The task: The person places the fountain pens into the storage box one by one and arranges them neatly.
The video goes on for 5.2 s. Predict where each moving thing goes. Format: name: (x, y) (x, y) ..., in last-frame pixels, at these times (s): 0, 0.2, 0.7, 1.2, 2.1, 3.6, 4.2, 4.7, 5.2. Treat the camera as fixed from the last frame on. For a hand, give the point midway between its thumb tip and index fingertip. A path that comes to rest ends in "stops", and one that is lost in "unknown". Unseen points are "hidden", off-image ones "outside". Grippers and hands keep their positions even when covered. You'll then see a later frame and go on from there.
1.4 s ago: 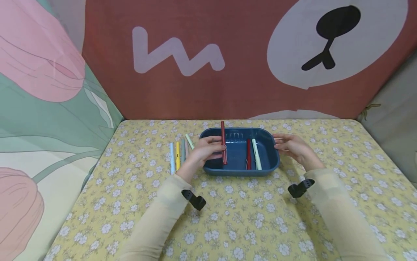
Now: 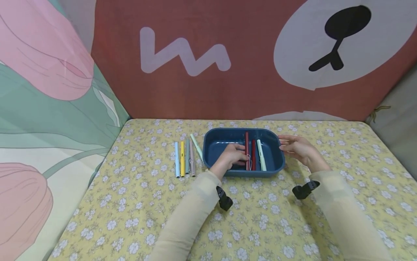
left hand: (250, 153) (250, 155) (251, 157) (251, 157) (253, 158) (241, 135) (211, 129) (190, 133) (180, 140)

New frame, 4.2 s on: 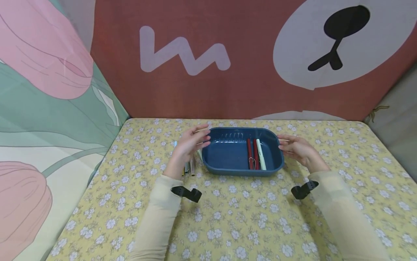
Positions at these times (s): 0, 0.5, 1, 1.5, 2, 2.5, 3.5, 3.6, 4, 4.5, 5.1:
left hand: (210, 128) (189, 132) (180, 139) (173, 148) (175, 153) (176, 155) (178, 156) (178, 156) (179, 158) (177, 159) (175, 152)

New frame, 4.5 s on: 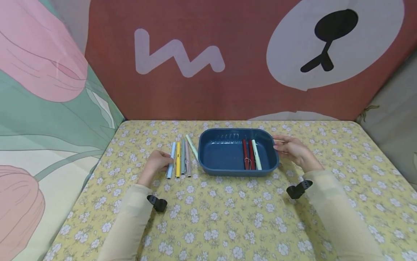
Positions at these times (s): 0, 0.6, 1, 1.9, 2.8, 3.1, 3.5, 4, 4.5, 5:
light blue fountain pen: (171, 160) (170, 155) (172, 149) (182, 142) (202, 140) (209, 140) (216, 141) (224, 144) (230, 145) (234, 146)
left hand: (173, 160) (171, 153) (173, 147) (183, 141) (205, 138) (211, 139) (218, 140) (226, 143) (232, 144) (238, 145)

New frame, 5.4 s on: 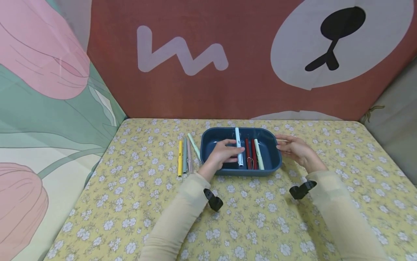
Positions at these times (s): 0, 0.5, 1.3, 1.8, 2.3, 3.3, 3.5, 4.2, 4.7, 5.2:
left hand: (242, 145) (244, 147) (246, 153) (245, 157) (246, 157) (245, 154) (244, 148) (238, 134) (218, 127) (198, 124)

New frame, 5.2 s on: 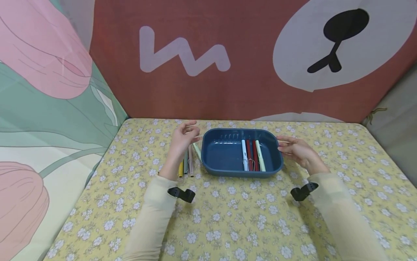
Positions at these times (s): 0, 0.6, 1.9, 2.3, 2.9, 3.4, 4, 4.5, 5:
yellow fountain pen: (180, 167) (180, 167) (180, 167) (180, 167) (182, 159) (183, 159) (182, 159) (179, 154) (184, 146)
left hand: (200, 125) (182, 133) (177, 154) (179, 156) (183, 157) (184, 159) (182, 160) (180, 155) (184, 147)

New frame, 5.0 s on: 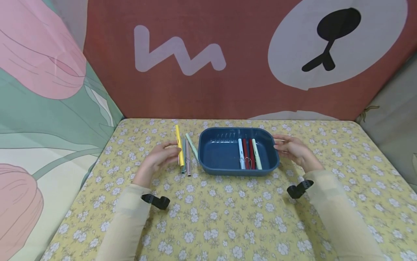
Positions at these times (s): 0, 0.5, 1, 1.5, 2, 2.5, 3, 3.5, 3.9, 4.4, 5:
yellow fountain pen: (180, 145) (186, 141) (197, 141) (206, 140) (216, 140) (224, 141) (232, 142) (236, 145) (237, 147) (237, 150) (236, 152)
left hand: (180, 146) (188, 141) (199, 141) (207, 141) (217, 141) (226, 142) (235, 144) (239, 145) (240, 147) (240, 151) (239, 154)

